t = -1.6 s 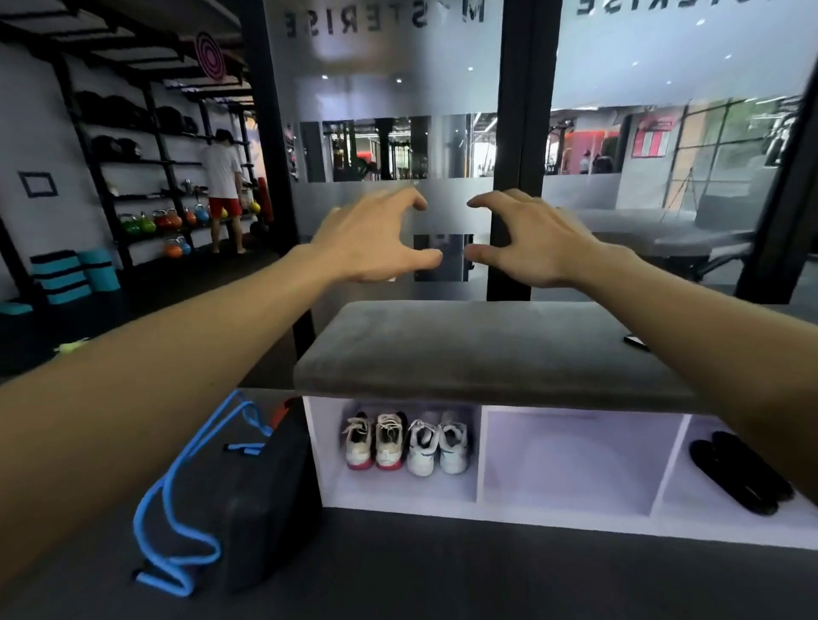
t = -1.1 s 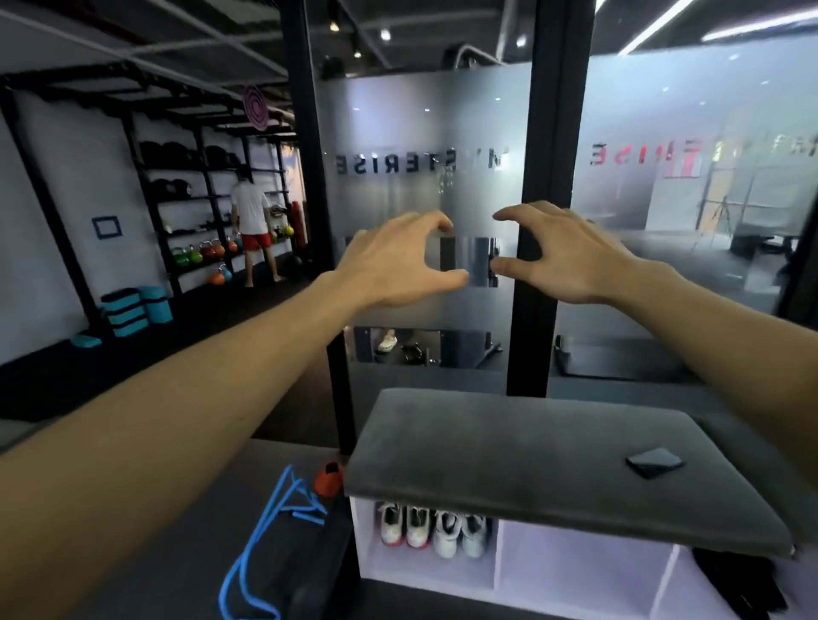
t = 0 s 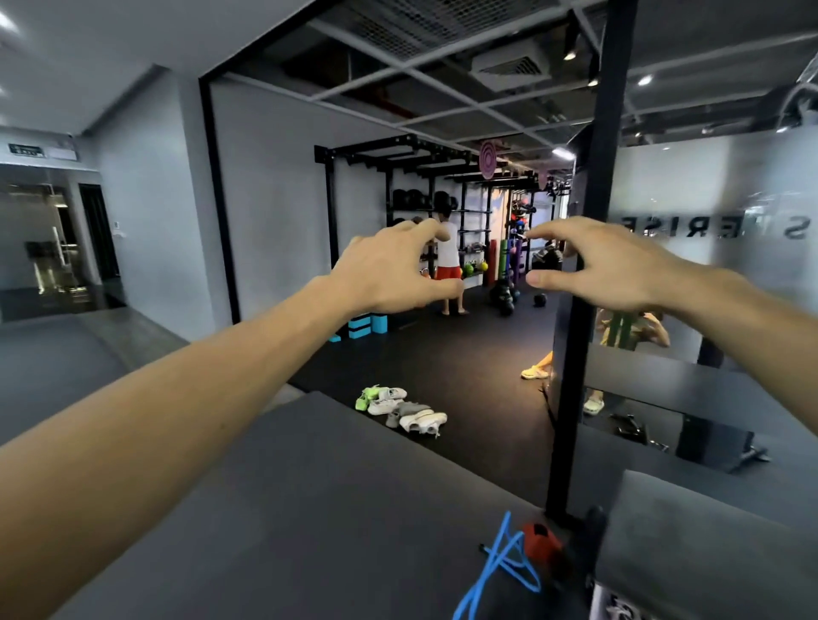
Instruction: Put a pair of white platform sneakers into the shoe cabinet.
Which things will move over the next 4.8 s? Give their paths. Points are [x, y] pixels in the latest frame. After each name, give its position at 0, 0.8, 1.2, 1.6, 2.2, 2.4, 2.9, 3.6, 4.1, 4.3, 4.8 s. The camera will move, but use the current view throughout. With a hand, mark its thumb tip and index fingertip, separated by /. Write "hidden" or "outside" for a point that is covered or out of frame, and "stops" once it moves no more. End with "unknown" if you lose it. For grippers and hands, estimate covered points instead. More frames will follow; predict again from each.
left hand: [460, 280]/[443, 235] [372, 263]/[368, 244] [377, 252]/[374, 237] [398, 249]/[396, 237] [414, 250]/[413, 241] [417, 252]/[416, 245] [430, 276]/[430, 271] [434, 358]/[434, 357] [418, 412]/[420, 410] [414, 418]/[418, 416] [412, 423]/[416, 417]
right hand: [519, 274]/[520, 227] [393, 264]/[396, 246] [395, 253]/[400, 239] [415, 250]/[420, 239] [432, 251]/[435, 244] [433, 253]/[437, 247] [444, 278]/[447, 275] [442, 360]/[444, 359] [429, 416]/[433, 420] stops

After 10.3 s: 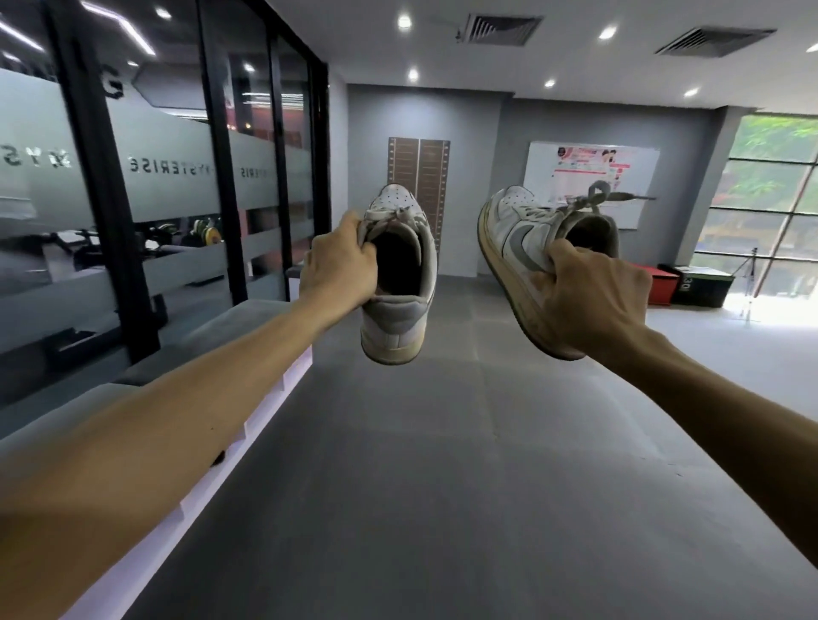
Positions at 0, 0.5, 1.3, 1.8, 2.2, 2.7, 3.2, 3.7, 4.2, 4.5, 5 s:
white platform sneaker: [397, 274] [374, 249] [236, 256] [197, 337] [199, 445] [201, 517] [176, 553] [118, 560] [86, 588] [70, 599] [51, 604]
white platform sneaker: [537, 262] [445, 234] [287, 240] [228, 306] [221, 410] [224, 468] [193, 506] [144, 519] [105, 551] [97, 558] [80, 564]
left hand: [363, 239]/[363, 238] [339, 229]/[337, 229] [203, 245]/[200, 246] [167, 331]/[169, 335] [171, 448]/[175, 450] [176, 522]/[177, 524] [153, 562]/[155, 562] [95, 569]/[93, 572] [63, 603]/[56, 603] [49, 614]/[41, 612] [26, 618]/[28, 619]
right hand: [538, 259]/[554, 262] [447, 231]/[456, 234] [290, 239]/[295, 238] [234, 306]/[236, 304] [227, 411]/[224, 407] [227, 469]/[226, 466] [198, 506]/[196, 505] [148, 523]/[145, 521] [109, 556]/[104, 556] [102, 564]/[94, 565] [85, 578]/[80, 573]

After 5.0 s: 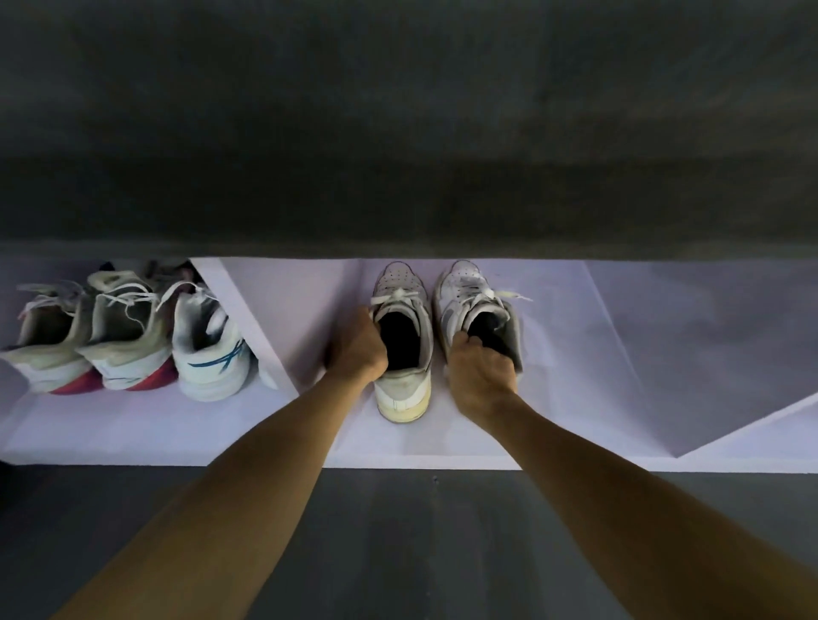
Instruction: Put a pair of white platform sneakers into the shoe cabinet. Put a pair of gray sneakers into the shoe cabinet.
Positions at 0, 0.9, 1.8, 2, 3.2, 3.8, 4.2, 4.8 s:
white platform sneaker: [403, 340] [390, 328] [385, 339] [385, 339] [385, 339] [385, 339] [385, 339] hidden
white platform sneaker: [477, 326] [446, 318] [461, 339] [461, 339] [461, 339] [461, 339] [461, 339] hidden
left hand: [369, 322]/[375, 326] [384, 296]/[371, 266] [466, 390]/[431, 325] [510, 447]/[453, 349] unknown
right hand: [456, 361]/[463, 342] [425, 328]/[424, 323] [472, 386]/[465, 327] [521, 423]/[500, 322] unknown

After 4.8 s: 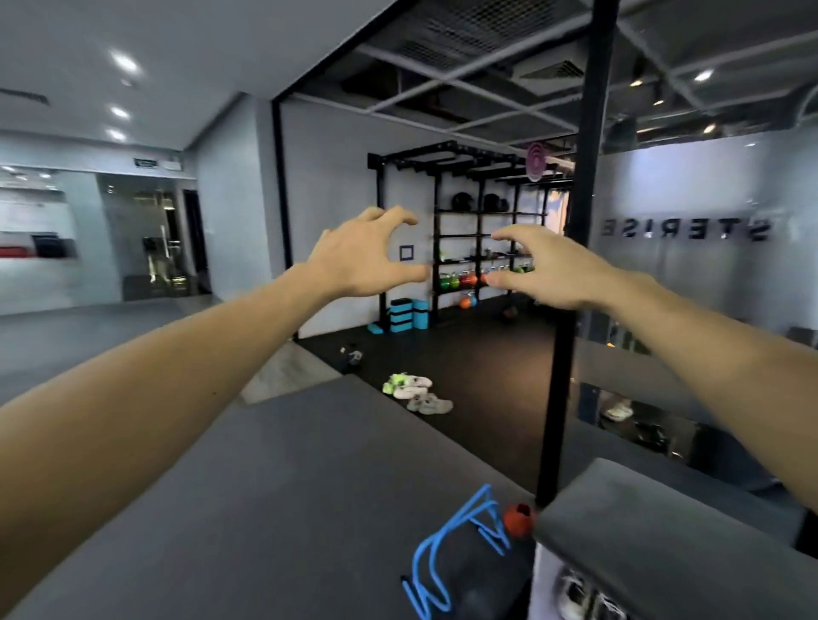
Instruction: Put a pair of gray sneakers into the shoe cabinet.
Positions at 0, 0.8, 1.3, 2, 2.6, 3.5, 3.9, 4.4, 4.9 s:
left hand: [432, 265]/[418, 218] [337, 263]/[333, 253] [350, 253]/[348, 248] [390, 245]/[389, 242] [412, 247]/[411, 245] [439, 282]/[440, 281] [438, 325]/[440, 324] [422, 381]/[423, 382] [412, 400]/[411, 399]
right hand: [485, 276]/[492, 232] [373, 263]/[380, 256] [380, 252]/[384, 248] [409, 246]/[412, 244] [426, 248]/[429, 247] [448, 284]/[452, 285] [443, 326]/[446, 327] [426, 382]/[429, 384] [418, 400]/[421, 401]

